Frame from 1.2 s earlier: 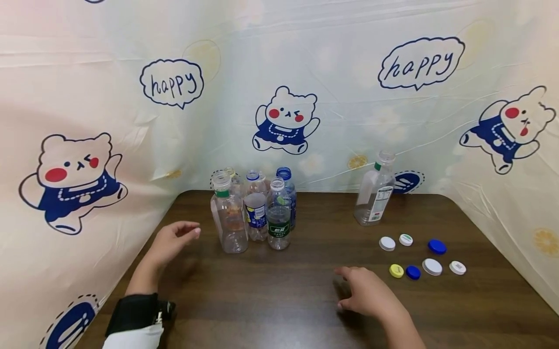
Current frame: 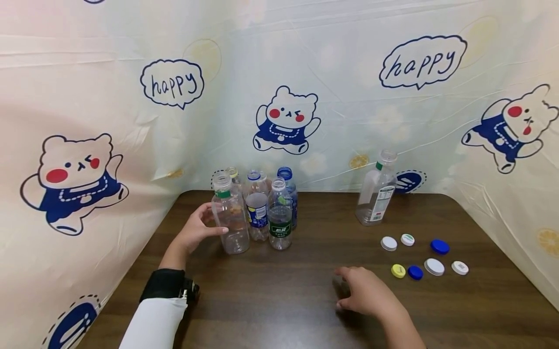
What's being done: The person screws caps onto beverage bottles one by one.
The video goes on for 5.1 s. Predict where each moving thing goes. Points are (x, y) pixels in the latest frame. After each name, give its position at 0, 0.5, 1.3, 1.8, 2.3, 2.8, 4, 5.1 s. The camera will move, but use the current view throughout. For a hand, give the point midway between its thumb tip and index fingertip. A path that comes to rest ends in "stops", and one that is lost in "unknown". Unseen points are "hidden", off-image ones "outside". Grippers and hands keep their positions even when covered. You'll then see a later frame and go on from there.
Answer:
clear bottle with green neck band: (231, 218) (225, 223) (240, 243) (278, 251) (309, 263) (316, 268) (316, 263) (317, 263)
white bottle cap: (389, 243) (389, 243) (389, 243) (389, 243) (389, 243) (389, 243) (387, 242) (332, 206)
left hand: (220, 217) (215, 223) (230, 240) (269, 250) (298, 263) (306, 267) (306, 262) (308, 260)
right hand: (335, 293) (336, 294) (343, 293) (346, 291) (357, 274) (385, 247) (382, 244) (324, 212)

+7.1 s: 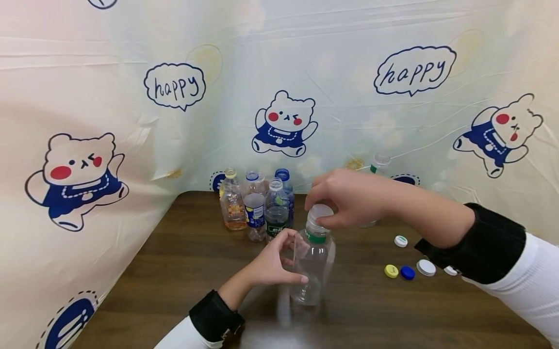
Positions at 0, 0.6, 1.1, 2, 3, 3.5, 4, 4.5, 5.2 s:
white bottle cap: (321, 215) (318, 216) (318, 214) (322, 215) (316, 209) (318, 207) (317, 208) (313, 206) (310, 206)
right hand: (312, 220) (305, 208) (310, 218) (318, 222) (310, 211) (311, 211) (319, 211) (331, 227) (334, 257)

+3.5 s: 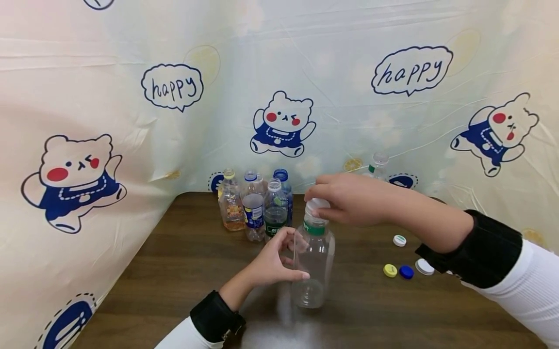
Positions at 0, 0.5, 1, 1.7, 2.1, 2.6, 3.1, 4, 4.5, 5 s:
clear bottle with green neck band: (313, 261) (311, 260) (308, 259) (307, 258) (306, 260) (290, 265) (251, 254) (178, 214) (167, 216) (168, 216)
white bottle cap: (316, 207) (315, 208) (311, 207) (308, 206) (307, 209) (291, 215) (242, 206) (162, 175) (151, 179) (152, 178)
left hand: (303, 255) (301, 255) (298, 254) (297, 254) (296, 257) (280, 261) (240, 253) (166, 215) (156, 218) (156, 218)
right hand: (310, 211) (318, 211) (329, 227) (333, 257) (331, 268) (331, 270) stops

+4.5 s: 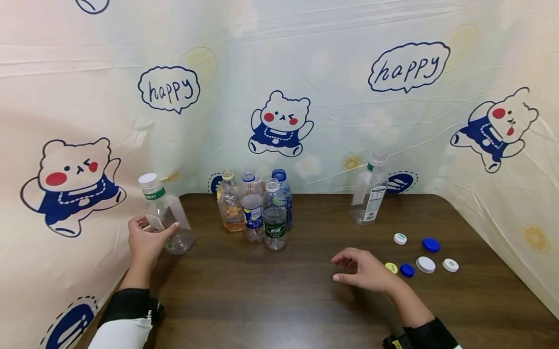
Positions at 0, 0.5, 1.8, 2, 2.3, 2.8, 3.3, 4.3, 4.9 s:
clear bottle with yellow and orange label: (231, 202) (231, 202) (231, 202) (231, 202) (231, 202) (231, 201) (224, 201) (218, 230) (243, 253)
left hand: (155, 220) (156, 220) (212, 205) (214, 198) (223, 193) (230, 193) (219, 191) (214, 219) (240, 242)

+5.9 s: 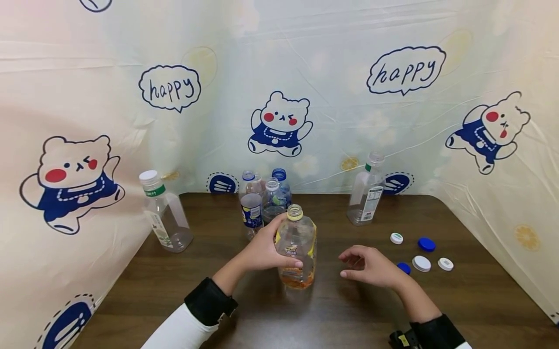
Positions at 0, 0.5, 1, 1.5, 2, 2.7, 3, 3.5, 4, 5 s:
clear bottle with yellow and orange label: (297, 249) (301, 253) (301, 254) (304, 254) (304, 253) (302, 250) (302, 249) (304, 249) (307, 248) (311, 249)
yellow bottle cap: (388, 266) (388, 266) (388, 266) (388, 266) (386, 266) (372, 246) (358, 230) (334, 200) (312, 205) (316, 208)
left hand: (297, 239) (301, 242) (301, 243) (305, 243) (304, 243) (303, 239) (302, 239) (304, 238) (308, 236) (313, 237)
right hand: (340, 269) (349, 270) (373, 263) (380, 265) (383, 271) (369, 252) (355, 238) (327, 208) (306, 212) (309, 214)

